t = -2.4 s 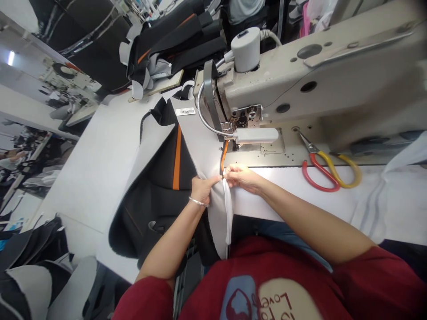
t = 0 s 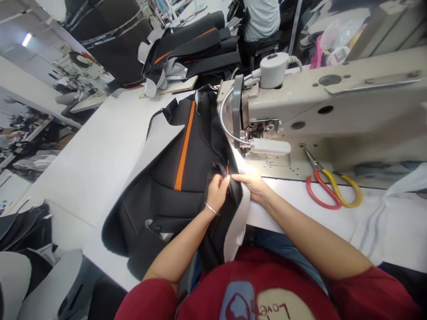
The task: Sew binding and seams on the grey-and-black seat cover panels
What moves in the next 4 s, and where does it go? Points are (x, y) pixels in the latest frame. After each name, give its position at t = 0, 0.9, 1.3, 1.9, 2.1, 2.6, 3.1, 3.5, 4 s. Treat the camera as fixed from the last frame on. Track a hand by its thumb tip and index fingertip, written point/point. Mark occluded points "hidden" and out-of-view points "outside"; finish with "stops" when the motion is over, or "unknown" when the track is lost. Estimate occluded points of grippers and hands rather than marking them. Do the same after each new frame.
grey-and-black seat cover with orange stripe: (177, 185) (179, 184) (179, 184) (181, 184) (182, 185) (183, 184) (183, 184) (181, 184) (192, 183)
left hand: (228, 178)/(224, 186) (227, 182)/(230, 179) (234, 187)/(232, 185) (234, 187)/(233, 184) (232, 186)/(234, 183) (225, 184)/(230, 183) (226, 183)/(231, 185) (227, 182)/(230, 191) (128, 177)/(127, 177)

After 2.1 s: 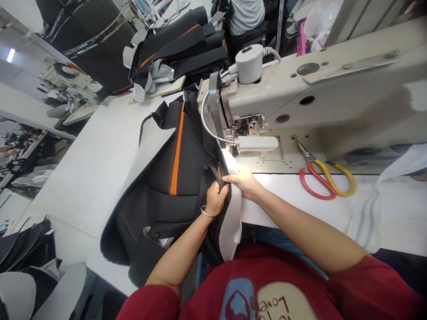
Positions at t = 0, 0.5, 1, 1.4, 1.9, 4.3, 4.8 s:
grey-and-black seat cover with orange stripe: (173, 189) (174, 189) (174, 189) (172, 189) (185, 186) (144, 195) (144, 204)
left hand: (226, 186)/(227, 182) (218, 184)/(224, 182) (219, 184)/(226, 184) (220, 182)/(225, 190) (120, 186)/(119, 187) (176, 180)/(186, 171) (190, 188)/(191, 180)

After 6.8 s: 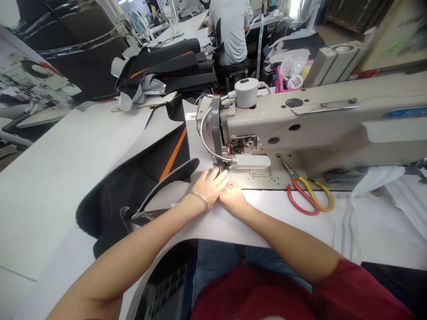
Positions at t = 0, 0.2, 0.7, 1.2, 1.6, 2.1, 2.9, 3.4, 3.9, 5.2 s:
grey-and-black seat cover with orange stripe: (153, 180) (156, 180) (156, 178) (159, 175) (159, 176) (159, 176) (161, 183) (162, 184) (160, 181) (157, 180)
left hand: (215, 197)/(227, 182) (216, 190)/(222, 177) (223, 178)/(224, 174) (228, 177)/(227, 175) (228, 176)/(226, 177) (227, 176)/(227, 177) (228, 211)/(231, 215) (221, 184)/(225, 179) (225, 186)/(230, 177) (225, 182)/(227, 178)
right hand: (222, 194)/(221, 195) (223, 195)/(221, 195) (227, 181)/(227, 184) (231, 175)/(231, 179) (233, 176)/(233, 181) (234, 181)/(234, 184) (231, 189)/(231, 190) (234, 194)/(229, 188) (233, 192)/(227, 186) (234, 189)/(227, 182)

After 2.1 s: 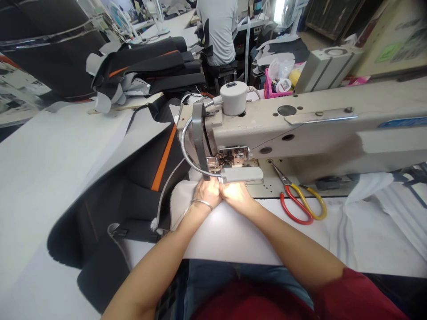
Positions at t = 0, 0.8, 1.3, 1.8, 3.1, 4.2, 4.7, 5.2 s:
grey-and-black seat cover with orange stripe: (139, 191) (139, 199) (141, 202) (140, 197) (136, 195) (132, 199) stops
left hand: (217, 185)/(217, 186) (219, 227)/(222, 229) (210, 197)/(214, 190) (215, 197)/(220, 186) (215, 192)/(217, 187) stops
right hand: (225, 190)/(224, 193) (222, 199)/(221, 200) (225, 204)/(219, 198) (223, 203)/(217, 195) (225, 199)/(217, 192) (223, 195)/(220, 192) stops

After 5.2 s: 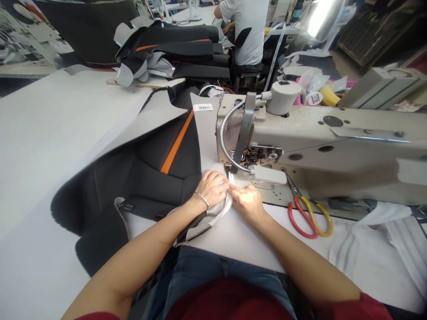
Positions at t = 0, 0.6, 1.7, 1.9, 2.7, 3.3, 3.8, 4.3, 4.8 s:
right hand: (235, 193)/(230, 191) (233, 192)/(231, 190) (236, 194)/(235, 198) (235, 196)/(234, 199) (233, 195)/(233, 197) (234, 194)/(235, 197) (256, 177)/(254, 175) (247, 185)/(243, 182) (232, 194)/(232, 198)

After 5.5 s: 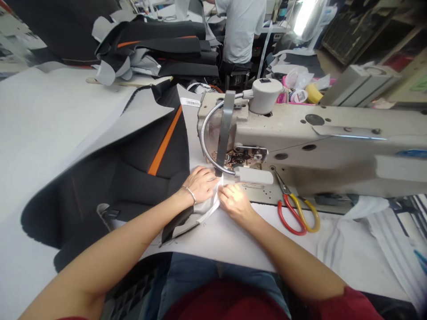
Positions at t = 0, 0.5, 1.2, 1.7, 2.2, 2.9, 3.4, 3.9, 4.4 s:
grey-and-black seat cover with orange stripe: (131, 176) (131, 176) (133, 174) (130, 175) (130, 178) (134, 176) (135, 176) (139, 173) (140, 171)
left hand: (212, 186)/(219, 182) (211, 184)/(217, 183) (212, 183)/(214, 184) (214, 184)/(217, 182) (214, 188)/(217, 183) (215, 181)/(215, 180) (215, 194)/(215, 192) (215, 186)/(213, 186) (215, 188)/(213, 188)
right hand: (221, 196)/(220, 195) (219, 197)/(216, 192) (219, 197)/(216, 191) (218, 201)/(215, 192) (218, 200)/(214, 193) (216, 198)/(213, 190) (215, 205)/(213, 204) (215, 202)/(210, 196) (214, 201)/(212, 199)

